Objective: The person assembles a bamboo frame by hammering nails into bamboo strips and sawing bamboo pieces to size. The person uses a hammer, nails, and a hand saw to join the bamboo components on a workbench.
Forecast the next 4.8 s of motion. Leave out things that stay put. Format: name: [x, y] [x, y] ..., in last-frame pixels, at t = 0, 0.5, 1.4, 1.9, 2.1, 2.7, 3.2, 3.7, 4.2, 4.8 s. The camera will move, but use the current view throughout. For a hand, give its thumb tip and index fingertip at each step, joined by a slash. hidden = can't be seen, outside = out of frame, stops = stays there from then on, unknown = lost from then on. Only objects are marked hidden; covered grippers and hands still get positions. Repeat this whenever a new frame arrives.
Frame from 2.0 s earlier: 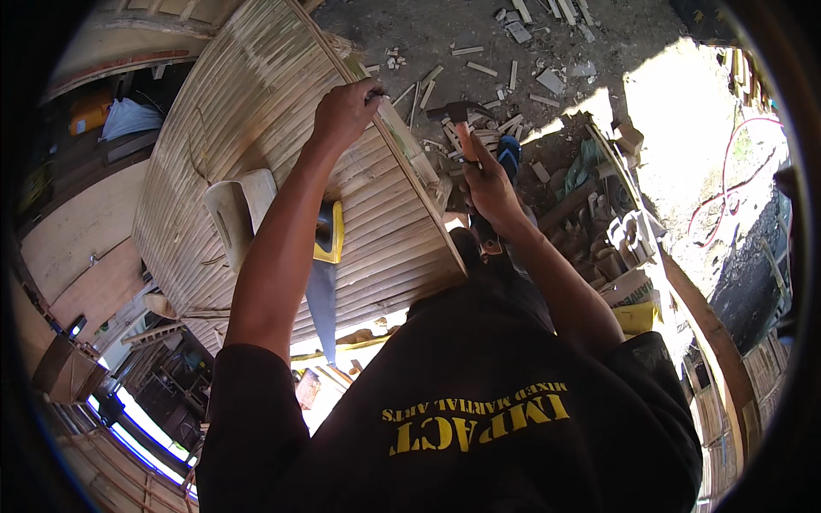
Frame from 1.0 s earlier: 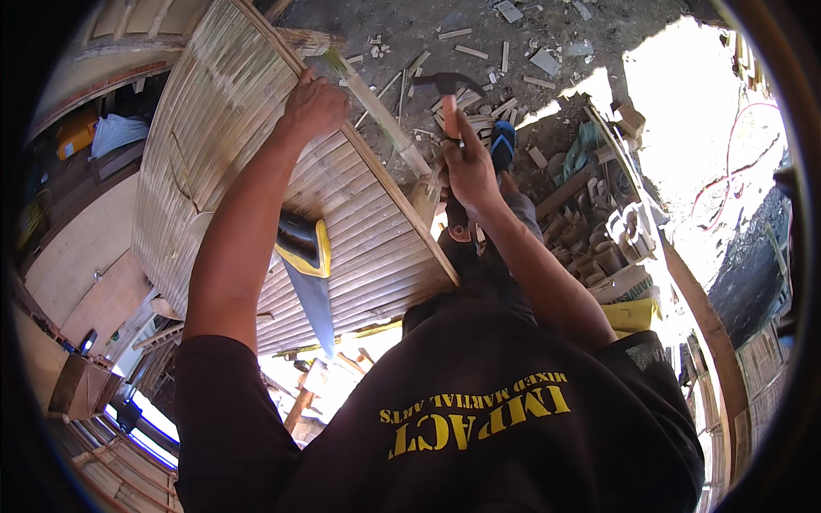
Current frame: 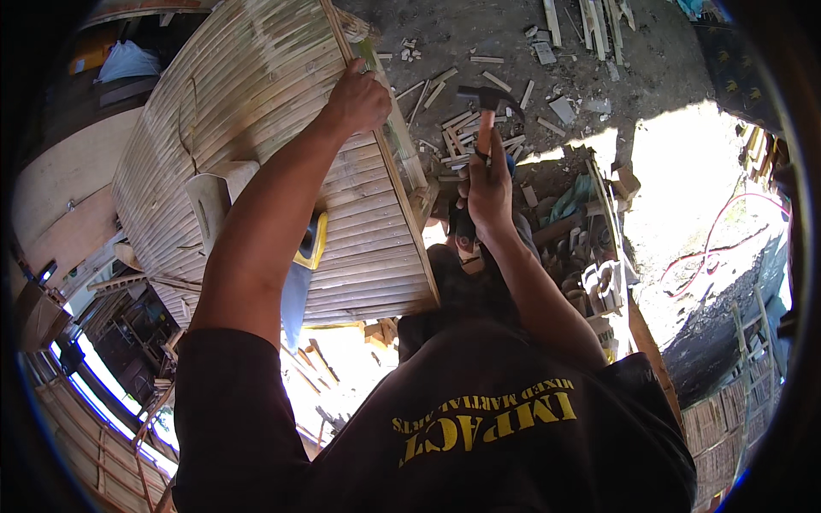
claw hammer: [485, 135] [450, 117] [428, 63] [418, 52] [432, 55] [403, 45] [466, 34] [397, 55] [394, 55] [405, 15]
cream plastic nail container: [218, 199] [218, 199] [218, 199] [218, 199] [218, 199] [218, 199] [218, 199] [218, 199] [218, 199] [213, 77]
thin bamboo strip: [380, 135] [324, 8] [324, 8] [324, 8] [335, 28] [336, 43] [335, 41] [331, 18] stops
left hand: [376, 105]/[367, 108] [288, 149]/[285, 137] [241, 121]/[241, 118] [280, 41]/[275, 32] [355, 25]/[356, 18] [347, 48]/[343, 45] [337, 28]/[335, 34] [241, 69]/[245, 55] [237, 149]/[237, 139] [224, 51]/[227, 52]
right hand: [461, 170]/[477, 143] [450, 146]/[451, 121] [424, 91]/[425, 81] [411, 72]/[414, 64] [428, 73]/[427, 68] [406, 56]/[401, 54] [447, 42]/[449, 38] [387, 64]/[389, 66] [389, 66]/[387, 70] [399, 24]/[401, 28]

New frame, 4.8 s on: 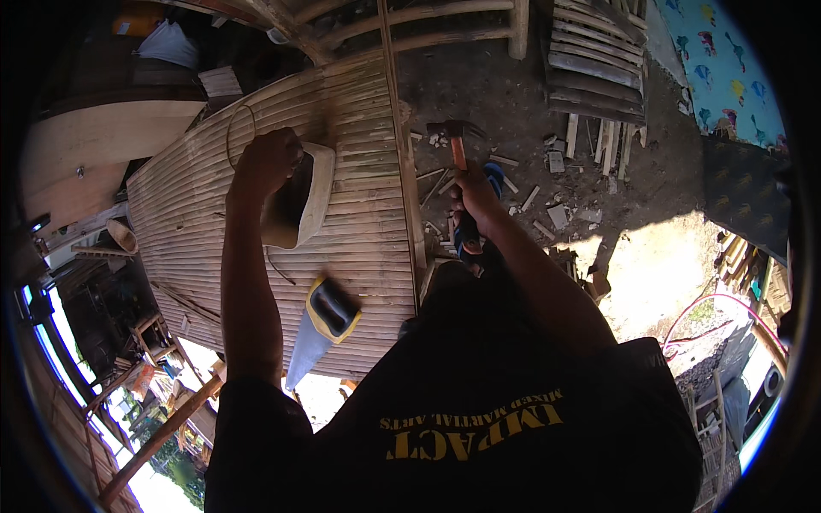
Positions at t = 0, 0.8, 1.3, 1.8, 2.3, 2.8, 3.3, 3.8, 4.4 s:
claw hammer: [459, 162] [492, 71] [463, 65] [495, 75] [439, 48] [423, 76] [342, 175] [315, 273] hidden
yellow-handled hand saw: [319, 328] [319, 328] [319, 328] [319, 328] [319, 328] [319, 328] [319, 328] [317, 337] [250, 321]
cream plastic nail container: [298, 196] [325, 142] [325, 142] [325, 142] [325, 142] [325, 142] [282, 199] [314, 188] [314, 188]
thin bamboo strip: [394, 103] [378, 68] [382, 60] [374, 52] [375, 50] [378, 49] outside stops
left hand: [299, 149]/[299, 146] [392, 75]/[390, 69] [394, 74]/[391, 69] [388, 43]/[378, 47] [388, 50]/[380, 54] [393, 55]/[383, 56] [257, 236]/[250, 227] [372, 304]/[337, 302] [247, 326]/[239, 321]
right hand: [453, 172]/[452, 172] [467, 104]/[468, 105] [448, 98]/[448, 99] [456, 99]/[463, 98] [419, 92]/[420, 95] [410, 116]/[413, 123] [379, 176]/[371, 165] [343, 245]/[328, 236] [291, 287]/[232, 262]

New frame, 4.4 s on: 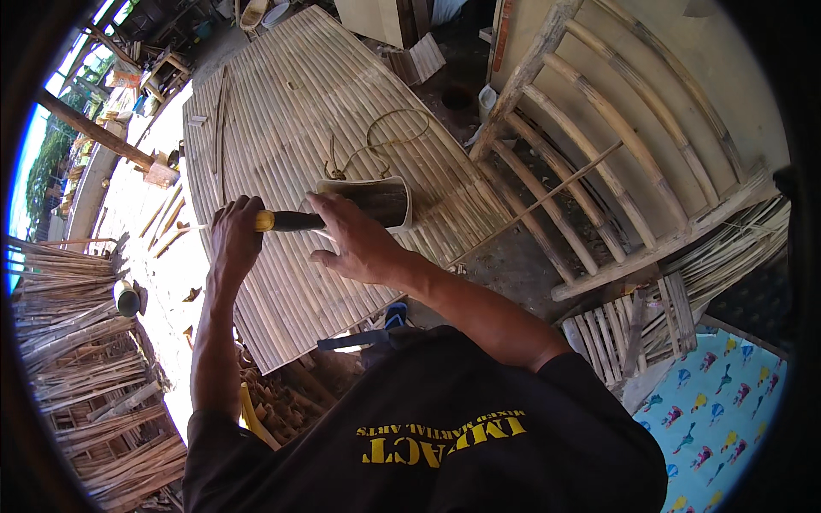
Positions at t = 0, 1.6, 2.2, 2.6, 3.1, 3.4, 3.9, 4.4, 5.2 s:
yellow-handled hand saw: [263, 222] [523, 231] [498, 213] [515, 230] [502, 214] [540, 259] [562, 257] [523, 126] [320, 75]
thin bamboo strip: [567, 183] [555, 206] [558, 206] [560, 203] [560, 207] [559, 205] [570, 163] [398, 83] [295, 112]
left hand: [256, 220]/[258, 212] [544, 218]/[539, 221] [539, 218]/[534, 220] [541, 218]/[535, 219] [539, 224]/[534, 224] [538, 225]/[531, 224] [522, 160]/[515, 161] [383, 148]/[364, 142] [351, 67]/[342, 65]
right hand: [318, 254]/[315, 195] [538, 263]/[547, 258] [513, 241]/[521, 236] [534, 274]/[539, 265] [520, 250]/[526, 243] [560, 304]/[565, 290] [589, 317]/[592, 311] [562, 177]/[562, 168] [360, 91]/[351, 81]

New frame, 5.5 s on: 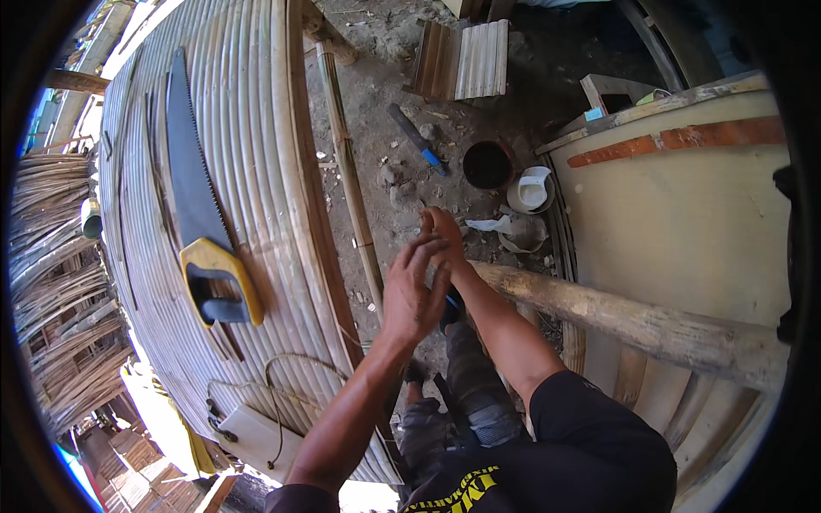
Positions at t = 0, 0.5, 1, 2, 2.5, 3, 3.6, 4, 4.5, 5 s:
blue-handled machete: [417, 139] [416, 138] [415, 176] [444, 392] [416, 441] [396, 450] [399, 440] [409, 433] [411, 433] [408, 427]
left hand: [443, 265]/[441, 247] [420, 229]/[420, 226] [435, 268]/[438, 265] [387, 463]/[403, 450] [402, 452]/[408, 431] [432, 439]/[429, 416] [442, 411]/[440, 389] [453, 401]/[446, 383] [454, 419]/[448, 403] [452, 410]/[456, 387]
right hand: [419, 224]/[421, 213] [437, 184]/[430, 171] [420, 211]/[427, 211] [422, 425]/[435, 419] [397, 467]/[415, 466] [368, 469]/[384, 473] [369, 477]/[385, 477] [374, 476]/[390, 475] [375, 468]/[389, 467] [380, 471]/[391, 470]

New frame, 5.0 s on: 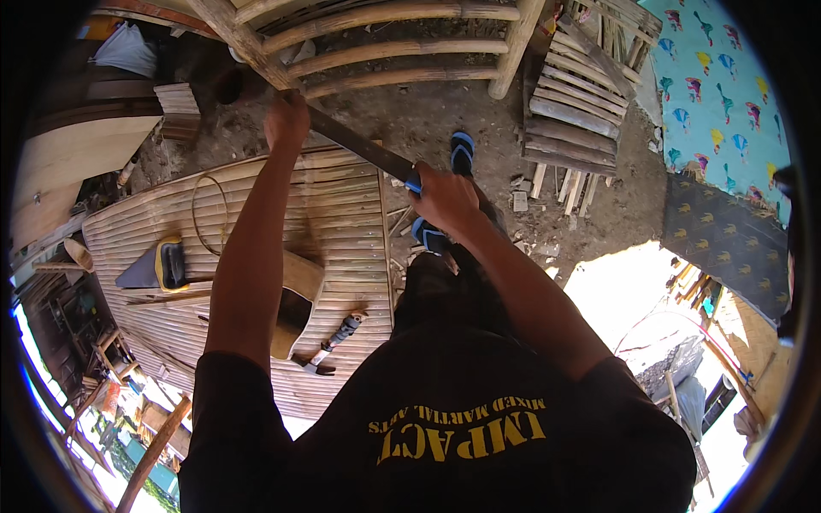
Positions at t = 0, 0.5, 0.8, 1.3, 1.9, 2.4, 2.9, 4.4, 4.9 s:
blue-handled machete: [362, 145] [366, 149] [357, 142] [357, 112] [355, 148] [357, 150] [362, 146] [251, 125] [379, 393]
left hand: [296, 93]/[289, 93] [307, 88]/[303, 89] [294, 77]/[290, 82] [310, 59]/[293, 68] [325, 106]/[321, 108] [324, 115]/[331, 116] [332, 102]/[336, 107] [337, 142]/[330, 130] [437, 382]/[429, 395]
right hand: [414, 191]/[421, 175] [416, 202]/[421, 188] [404, 187]/[410, 176] [386, 171]/[394, 184] [389, 194]/[390, 191] [394, 193]/[397, 191] [398, 192]/[400, 189] [323, 116]/[322, 107] [347, 399]/[357, 384]

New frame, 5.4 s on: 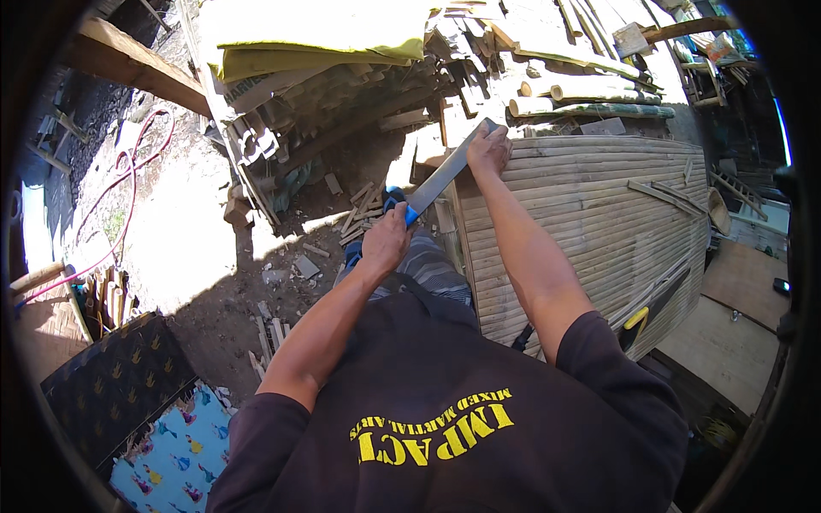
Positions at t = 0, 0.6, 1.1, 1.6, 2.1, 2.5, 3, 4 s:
blue-handled machete: [443, 177] [444, 146] [447, 173] [451, 171] [453, 172] [452, 175] [436, 163] [443, 201]
left hand: [414, 230]/[402, 206] [415, 187]/[408, 169] [423, 225]/[415, 204] [427, 220]/[421, 206] [438, 220]/[430, 202] [429, 227]/[422, 214] [413, 191]/[416, 206] [413, 233]/[405, 234]
right hand: [482, 122]/[496, 130] [488, 107]/[494, 113] [485, 111]/[494, 109] [483, 112]/[491, 114] [484, 104]/[484, 107] [483, 112]/[478, 118] [454, 109]/[466, 117] [479, 148]/[476, 153]

